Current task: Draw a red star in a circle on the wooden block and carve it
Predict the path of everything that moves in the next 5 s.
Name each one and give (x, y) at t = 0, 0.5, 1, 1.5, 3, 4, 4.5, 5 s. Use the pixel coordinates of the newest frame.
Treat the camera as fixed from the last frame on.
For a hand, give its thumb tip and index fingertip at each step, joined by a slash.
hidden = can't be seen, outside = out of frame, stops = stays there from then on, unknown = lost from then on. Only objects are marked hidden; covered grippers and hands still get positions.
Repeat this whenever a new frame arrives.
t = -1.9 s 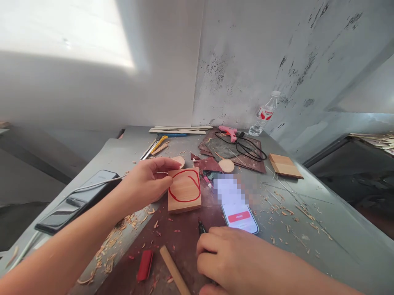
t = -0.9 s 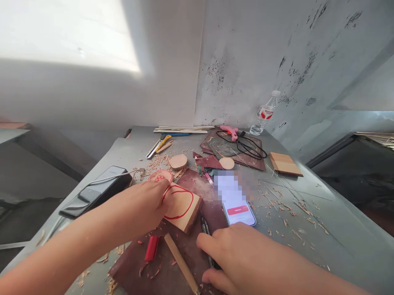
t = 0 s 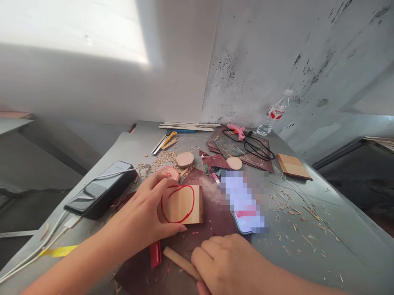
wooden block with red circle: (182, 205) (185, 216) (182, 221) (168, 220) (173, 221) (177, 218) (180, 222) (184, 224)
wooden-handled carving knife: (183, 263) (244, 195) (223, 203) (214, 212) (215, 207) (212, 216) (210, 221) hidden
left hand: (180, 220)/(177, 188) (181, 234)/(184, 190) (175, 248)/(181, 172) (166, 177)/(194, 183) (175, 184)/(193, 185) (173, 186)/(182, 187) (183, 244)/(182, 192) (183, 246)/(182, 195)
right hand: (193, 290)/(199, 275) (227, 206)/(230, 201) (224, 201)/(214, 199) (216, 210)/(207, 216) (215, 209)/(221, 232) (214, 219)/(216, 240) (215, 221)/(208, 241) unknown

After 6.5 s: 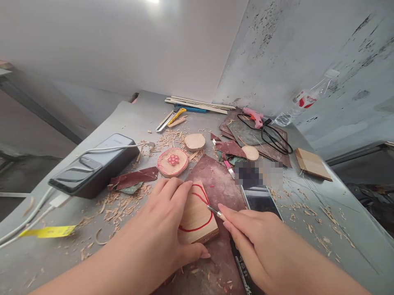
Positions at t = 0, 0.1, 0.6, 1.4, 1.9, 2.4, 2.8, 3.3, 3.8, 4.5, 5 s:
wooden block with red circle: (196, 215) (197, 215) (196, 215) (195, 233) (199, 218) (201, 215) (202, 215) (204, 216) (200, 214) (201, 215) (200, 225)
wooden-handled carving knife: (220, 216) (218, 214) (205, 200) (226, 218) (229, 214) (205, 219) (200, 218) (225, 203) (232, 172) stops
black marker with red end: (241, 269) (241, 269) (241, 269) (241, 269) (241, 269) hidden hidden hidden (254, 220) (245, 244) (247, 229)
left hand: (200, 243)/(196, 188) (199, 244)/(196, 189) (197, 242)/(196, 190) (172, 265)/(192, 198) (182, 245)/(188, 206) (188, 250)/(185, 219) (188, 251)/(187, 215) (192, 246)/(187, 214) (182, 240)/(185, 200) (186, 235)/(188, 201) (179, 244)/(191, 205)
right hand: (232, 225)/(212, 221) (230, 225)/(208, 213) (218, 215)/(201, 201) (228, 220)/(214, 227) (228, 216)/(209, 207) (224, 228)/(203, 231) (226, 236)/(200, 226) (236, 209)/(214, 199) (260, 231)/(246, 224) (242, 232)/(243, 242) (238, 217)/(249, 234)

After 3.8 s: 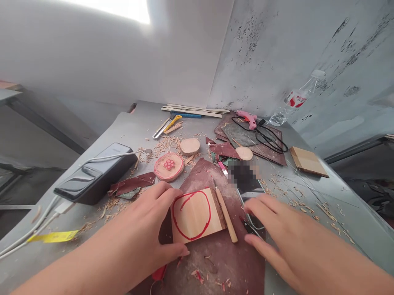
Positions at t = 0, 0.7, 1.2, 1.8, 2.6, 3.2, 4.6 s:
wooden block with red circle: (196, 216) (196, 216) (195, 225) (195, 226) (211, 218) (206, 213) (207, 219)
black marker with red end: (247, 218) (235, 241) (237, 226) (236, 216) (242, 217) (241, 236) (238, 199)
left hand: (179, 241)/(182, 202) (182, 236)/(185, 203) (176, 245)/(187, 207) (176, 247)/(189, 209) (201, 242)/(194, 205) (191, 240)/(204, 185) (185, 238)/(200, 193)
right hand: (255, 229)/(240, 223) (234, 230)/(235, 240) (230, 215)/(242, 231) (228, 203)/(238, 222) (231, 204)/(252, 223) (226, 215)/(236, 233) (213, 205)/(217, 203)

